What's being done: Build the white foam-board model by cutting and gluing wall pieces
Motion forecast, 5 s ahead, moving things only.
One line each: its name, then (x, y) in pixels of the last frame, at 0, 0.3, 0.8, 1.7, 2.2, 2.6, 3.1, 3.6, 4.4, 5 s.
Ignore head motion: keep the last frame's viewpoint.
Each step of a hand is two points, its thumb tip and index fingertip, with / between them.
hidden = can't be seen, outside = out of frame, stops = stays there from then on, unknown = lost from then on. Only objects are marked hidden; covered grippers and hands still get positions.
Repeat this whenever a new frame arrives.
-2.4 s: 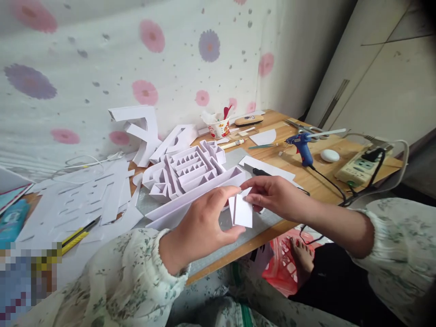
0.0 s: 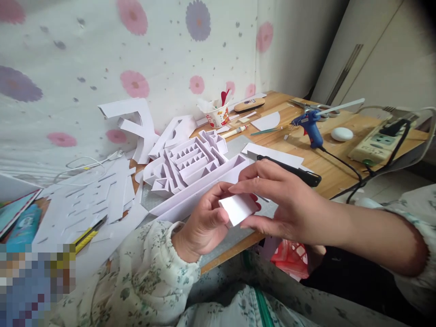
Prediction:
stack of small white foam-board rectangles: (239, 209) (238, 207) (235, 208) (244, 233) (239, 191) (251, 206) (250, 207) (233, 193) (231, 195) (234, 209)
black utility knife: (286, 169) (286, 169) (286, 169) (286, 169) (286, 169) (286, 169) (286, 169) (286, 169) (274, 164) (270, 205)
left hand: (231, 215)/(242, 193) (230, 217)/(238, 187) (223, 214)/(235, 185) (236, 263)/(239, 202) (236, 202)/(236, 203) (241, 211)/(242, 210) (235, 210)/(237, 214) (238, 195)/(239, 194) (231, 196)/(235, 194) (230, 210)/(237, 212)
right hand: (242, 222)/(230, 196) (240, 219)/(240, 204) (244, 219)/(235, 194) (252, 227)/(249, 225) (242, 195)/(255, 193) (261, 206)/(259, 210) (259, 207)/(257, 209) (234, 199)/(246, 199) (283, 171)/(270, 164) (272, 228)/(267, 204)

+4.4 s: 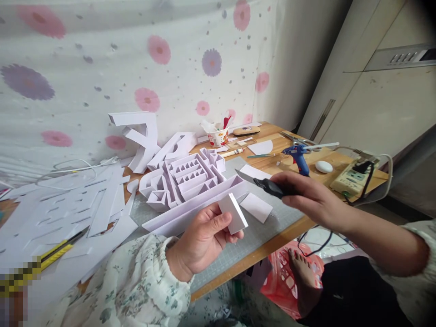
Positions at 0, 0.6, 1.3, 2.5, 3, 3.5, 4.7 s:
stack of small white foam-board rectangles: (233, 213) (237, 227) (241, 241) (249, 239) (246, 237) (242, 236) (229, 214)
black utility knife: (271, 188) (269, 225) (270, 225) hidden hidden (260, 218) (248, 214)
left hand: (233, 214)/(236, 213) (234, 227)/(239, 230) (237, 239)/(245, 243) (249, 249)/(247, 244) unknown
right hand: (279, 195)/(267, 187) (272, 248)/(264, 225) (274, 248)/(269, 226) unknown

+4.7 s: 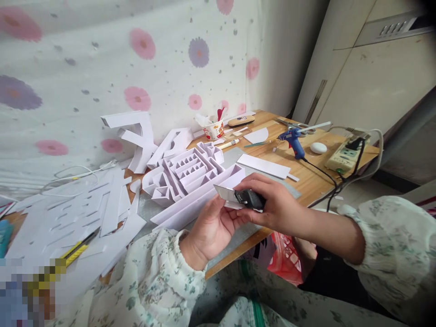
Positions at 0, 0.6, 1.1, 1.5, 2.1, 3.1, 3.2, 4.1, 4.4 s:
stack of small white foam-board rectangles: (230, 199) (234, 202) (232, 202) (236, 198) (241, 206) (241, 206) (240, 205) (241, 207) (242, 209)
black utility knife: (248, 198) (250, 195) (253, 194) (270, 204) (271, 199) (275, 203) (275, 210) (276, 203) (277, 201)
left hand: (226, 194)/(235, 190) (229, 194)/(238, 194) (242, 214)/(222, 193) (242, 220)/(221, 193) (241, 229)/(224, 198) (243, 226)/(226, 200) (239, 222)/(225, 199) (242, 225)/(227, 198) (244, 226)/(230, 197)
right hand: (241, 212)/(235, 195) (242, 211)/(241, 201) (247, 212)/(239, 189) (266, 220)/(259, 200) (266, 212)/(267, 194) (270, 217)/(272, 200) (272, 225)/(272, 205) (271, 216)/(278, 199) (273, 212)/(279, 197)

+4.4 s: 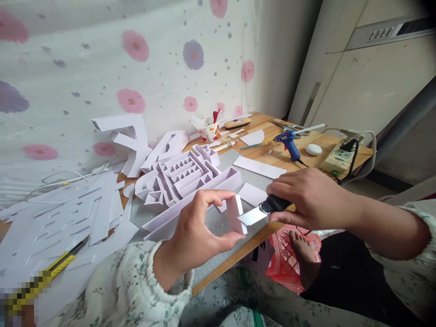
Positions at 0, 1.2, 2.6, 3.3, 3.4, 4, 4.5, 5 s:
stack of small white foam-board rectangles: (236, 215) (236, 213) (250, 230) (247, 227) (246, 227) (248, 229) (233, 205) (237, 214)
black utility knife: (272, 205) (258, 212) (263, 195) (261, 201) (260, 199) (263, 201) (265, 211) (265, 210)
left hand: (239, 233)/(223, 202) (240, 226)/(224, 207) (261, 264)/(245, 239) (259, 257)/(242, 233) (259, 257)/(242, 233) (259, 255)/(246, 235) (244, 232)/(227, 210) (248, 242)/(229, 213)
right hand: (268, 218)/(275, 201) (243, 223)/(249, 227) (250, 218)/(249, 209) (245, 226)/(239, 204) (243, 227)/(239, 203) (247, 231)/(238, 204) (257, 228)/(250, 205) (258, 224)/(257, 204)

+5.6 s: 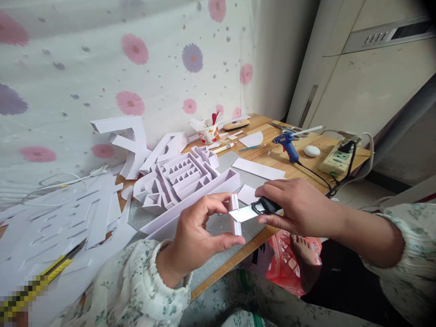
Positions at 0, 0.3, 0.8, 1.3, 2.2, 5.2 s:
stack of small white foam-board rectangles: (235, 215) (237, 218) (237, 221) (240, 226) (239, 222) (219, 207)
black utility knife: (264, 207) (266, 208) (265, 203) (269, 193) (268, 201) (234, 196)
left hand: (245, 246)/(227, 215) (249, 248)/(228, 216) (248, 249)/(229, 218) (248, 260)/(230, 223) (246, 247)/(228, 219) (237, 220)/(219, 192)
right hand: (257, 220)/(257, 202) (259, 220)/(258, 203) (258, 217)/(260, 201) (259, 205)/(265, 194) (260, 215)/(266, 201) (217, 205)/(228, 208)

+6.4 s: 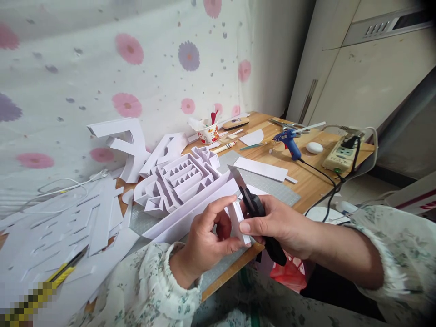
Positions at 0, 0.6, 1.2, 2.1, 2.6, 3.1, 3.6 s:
stack of small white foam-board rectangles: (238, 223) (241, 221) (233, 209) (236, 215) (237, 218) (239, 221) (240, 221)
black utility knife: (257, 213) (259, 213) (265, 208) (271, 211) (271, 211) (272, 206) (271, 212)
left hand: (247, 244)/(234, 198) (247, 240)/(235, 197) (244, 231)/(230, 193) (246, 236)/(233, 196) (247, 240)/(234, 198) (247, 243)/(235, 199) (247, 244)/(237, 200)
right hand: (238, 227)/(238, 227) (238, 226)/(244, 225) (258, 227)/(256, 204) (265, 224)/(263, 203) (267, 227)/(264, 204) (267, 220)/(268, 201) (266, 227)/(266, 205)

